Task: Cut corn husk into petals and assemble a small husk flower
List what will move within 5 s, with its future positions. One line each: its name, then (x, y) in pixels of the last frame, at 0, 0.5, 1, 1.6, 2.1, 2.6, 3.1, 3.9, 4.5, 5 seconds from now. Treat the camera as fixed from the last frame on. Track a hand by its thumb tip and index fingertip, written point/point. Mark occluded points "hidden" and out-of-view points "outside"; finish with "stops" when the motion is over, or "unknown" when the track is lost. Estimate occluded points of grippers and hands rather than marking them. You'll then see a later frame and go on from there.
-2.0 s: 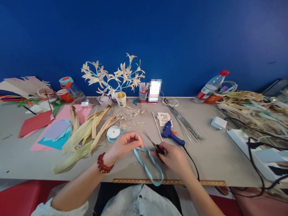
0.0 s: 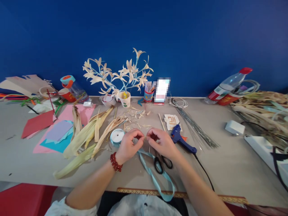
left hand: (142, 138)/(144, 140) (138, 135)/(139, 137) (139, 136)/(140, 138) (138, 135)/(139, 138) (139, 135)/(141, 136) (142, 137)/(144, 139) stops

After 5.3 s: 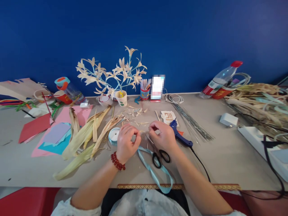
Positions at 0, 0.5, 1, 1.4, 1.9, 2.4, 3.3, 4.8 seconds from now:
right hand: (150, 130)/(149, 132) (151, 130)/(149, 130) (150, 133)/(146, 129) (145, 134)/(146, 135) (144, 132)/(145, 134) (146, 130)/(146, 135) (145, 133)/(147, 134) (151, 128)/(154, 131)

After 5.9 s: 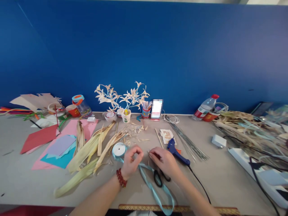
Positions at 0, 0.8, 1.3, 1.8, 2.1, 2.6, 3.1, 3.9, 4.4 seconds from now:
small corn husk piece: (148, 153) (153, 155) (154, 155) (154, 155) (154, 154) (155, 155) (149, 147) stops
bunch of corn husks: (94, 147) (90, 147) (87, 148) (87, 147) (91, 145) stops
left hand: (143, 154)/(143, 159) (114, 143)/(112, 138) (104, 139)/(103, 130) (115, 136)/(116, 128) (123, 131)/(123, 131) (120, 137)/(120, 139) (143, 145)/(144, 150) (142, 145)/(140, 152) (143, 148)/(141, 143)
right hand: (152, 153)/(150, 155) (155, 156)/(153, 159) (156, 156)/(154, 159) (156, 156)/(154, 159) (157, 155)/(155, 159) (157, 156)/(155, 160) (151, 147)/(148, 147) (149, 151)/(148, 153) (151, 149)/(150, 152)

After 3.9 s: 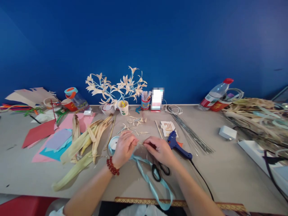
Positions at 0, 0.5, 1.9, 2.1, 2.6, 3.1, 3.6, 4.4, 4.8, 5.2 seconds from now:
small corn husk piece: (143, 143) (145, 143) (159, 132) (158, 131) (144, 141) (145, 143) (141, 144) stops
thin tying strand: (140, 143) (142, 145) (146, 135) (147, 136) (139, 139) (142, 141) (141, 145) (142, 144) stops
left hand: (137, 139)/(136, 146) (137, 143)/(136, 137) (133, 137)/(132, 146) (136, 139)/(133, 148) (133, 138)/(134, 139) (137, 143)/(142, 141) (138, 143)/(138, 143) (141, 141)/(141, 144) stops
right hand: (145, 145)/(144, 147) (147, 143)/(146, 146) (162, 134)/(157, 132) (158, 138)/(153, 131) (146, 142)/(144, 145) (146, 142)/(146, 146) (144, 145)/(143, 147) (144, 145)/(143, 146) (144, 145)/(142, 144) (147, 145)/(144, 144)

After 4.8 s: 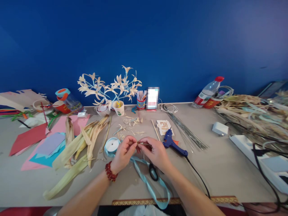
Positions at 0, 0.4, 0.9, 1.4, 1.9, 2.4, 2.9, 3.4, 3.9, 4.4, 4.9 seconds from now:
right hand: (140, 145)/(138, 145) (143, 145)/(140, 145) (143, 145)/(140, 145) (143, 144)/(141, 140) (142, 145)/(138, 145) (143, 145)/(141, 148) (142, 146)/(142, 151) (142, 146)/(142, 148) (142, 146)/(140, 147) stops

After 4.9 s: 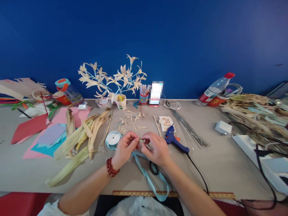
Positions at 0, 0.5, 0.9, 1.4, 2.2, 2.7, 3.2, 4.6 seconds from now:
left hand: (139, 138)/(138, 141) (138, 137)/(137, 140) (139, 137)/(137, 139) (139, 139)/(141, 135) (140, 139)/(140, 145) (141, 141)/(141, 145) (140, 141)/(140, 139) (138, 138)/(137, 138)
right hand: (143, 143)/(142, 141) (144, 143)/(143, 138) (145, 138)/(143, 140) (147, 136)/(146, 138) (145, 138)/(145, 140) (146, 137)/(146, 139) (147, 137)/(146, 139) (144, 142)/(140, 142)

